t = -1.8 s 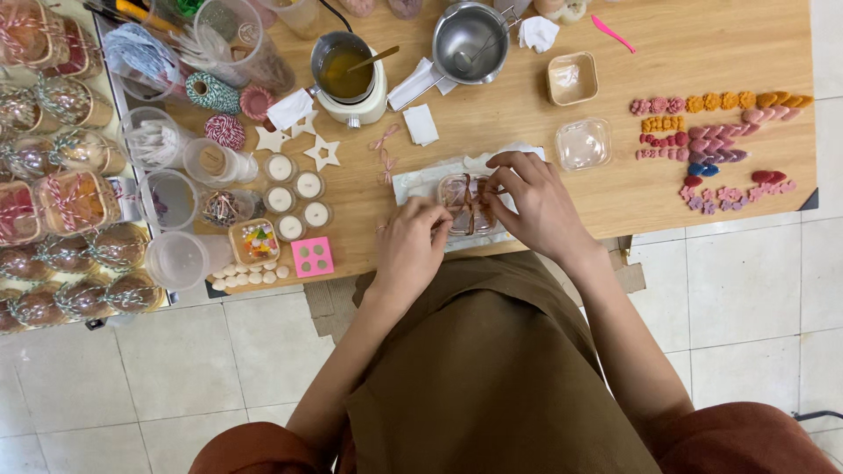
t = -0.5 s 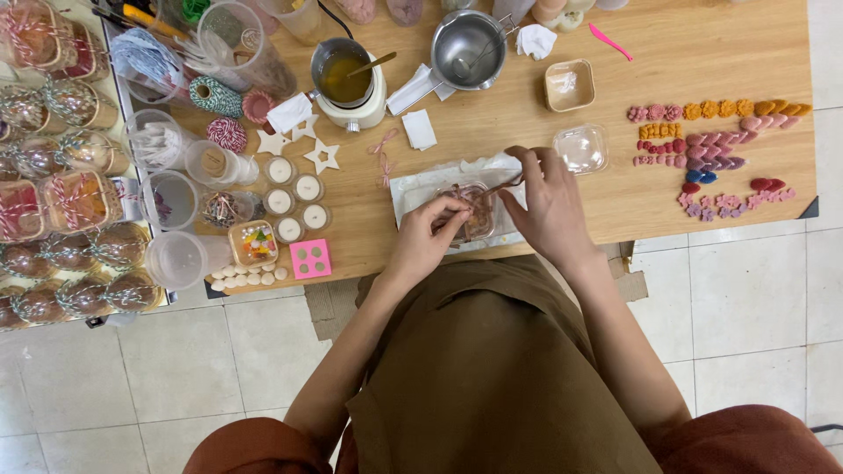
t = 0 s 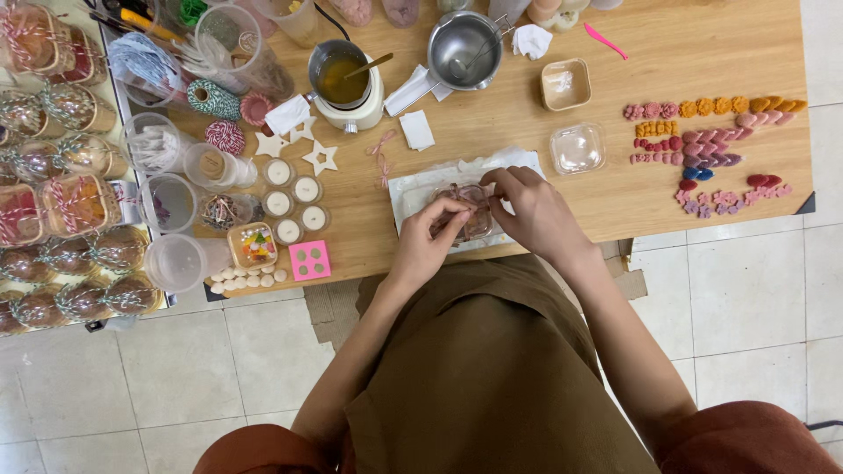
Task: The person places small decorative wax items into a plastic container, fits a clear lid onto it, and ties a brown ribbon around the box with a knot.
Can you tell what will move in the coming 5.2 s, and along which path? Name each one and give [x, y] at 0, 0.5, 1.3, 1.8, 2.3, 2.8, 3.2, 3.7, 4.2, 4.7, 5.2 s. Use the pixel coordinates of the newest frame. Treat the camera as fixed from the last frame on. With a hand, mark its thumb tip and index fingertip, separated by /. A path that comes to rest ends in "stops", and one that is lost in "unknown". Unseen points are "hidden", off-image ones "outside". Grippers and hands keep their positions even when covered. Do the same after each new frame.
right hand: [491, 204]/[488, 185] [494, 207]/[489, 209] [487, 204]/[481, 198] [482, 212]/[475, 208] [480, 213]/[469, 193] [483, 208]/[485, 199] [486, 211]/[486, 211] [483, 229]/[482, 212] [479, 226]/[476, 212] [476, 231]/[477, 213] [475, 232]/[473, 221]

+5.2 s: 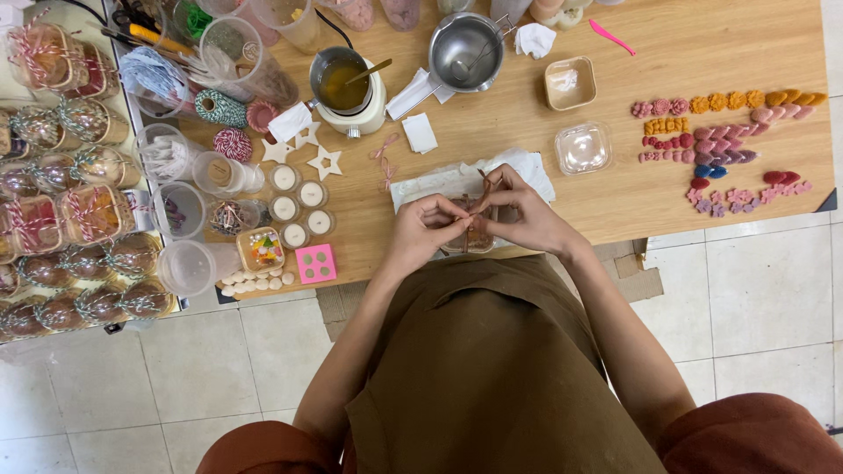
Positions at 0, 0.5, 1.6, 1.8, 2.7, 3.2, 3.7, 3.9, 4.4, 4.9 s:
small square gift box with clear lid: [466, 224] [466, 224] [466, 224] [466, 224] [466, 224] [466, 224] [475, 220] [475, 220] [471, 225] [438, 218]
brown ribbon: [472, 213] [475, 205] [476, 214] [476, 217] [471, 219] [474, 219] [478, 219] [475, 215] [471, 223] [443, 215]
left hand: [466, 223]/[462, 218] [467, 215]/[464, 209] [471, 226]/[468, 223] [463, 231]/[457, 231] [454, 244]/[431, 195] [476, 257]/[477, 236] [488, 221]/[466, 185] [489, 222]/[469, 187] [471, 271]/[452, 184] [435, 256]/[401, 192]
right hand: [477, 228]/[475, 217] [479, 216]/[478, 202] [488, 221]/[490, 212] [497, 223]/[504, 215] [521, 211]/[516, 181] [507, 217]/[502, 207] [507, 241]/[510, 233] [513, 241]/[514, 236] [518, 246]/[520, 226] [489, 223]/[492, 194]

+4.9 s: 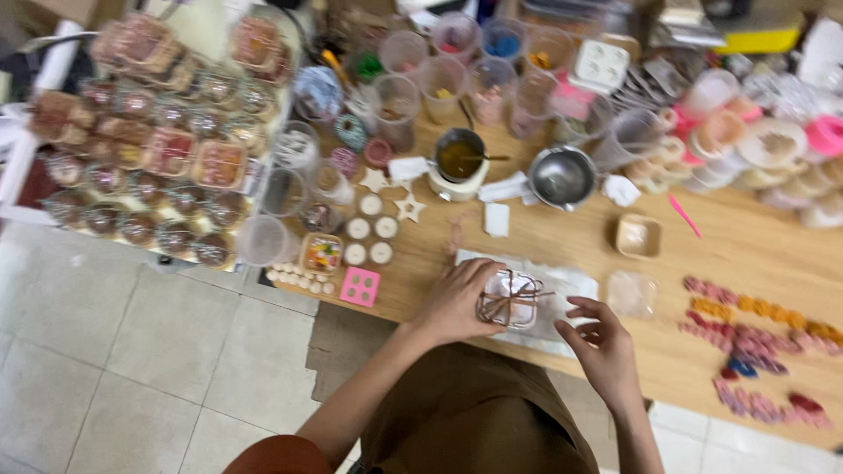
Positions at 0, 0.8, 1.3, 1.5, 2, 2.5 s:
small square gift box with clear lid: [508, 299] [120, 132] [92, 108] [99, 107] [111, 117] [111, 117]
brown ribbon: [508, 299] [125, 130] [93, 106] [100, 106] [111, 116] [111, 116]
left hand: [497, 330]/[495, 263] [116, 137]/[39, 110] [79, 104]/outside [87, 101]/[9, 86] [89, 92]/outside [310, 160]/[298, 152]
right hand: [555, 325]/[566, 302] [323, 219]/[327, 194] [316, 205]/[317, 182] [310, 203]/[311, 181] [302, 200]/[307, 179] [380, 213]/[386, 191]

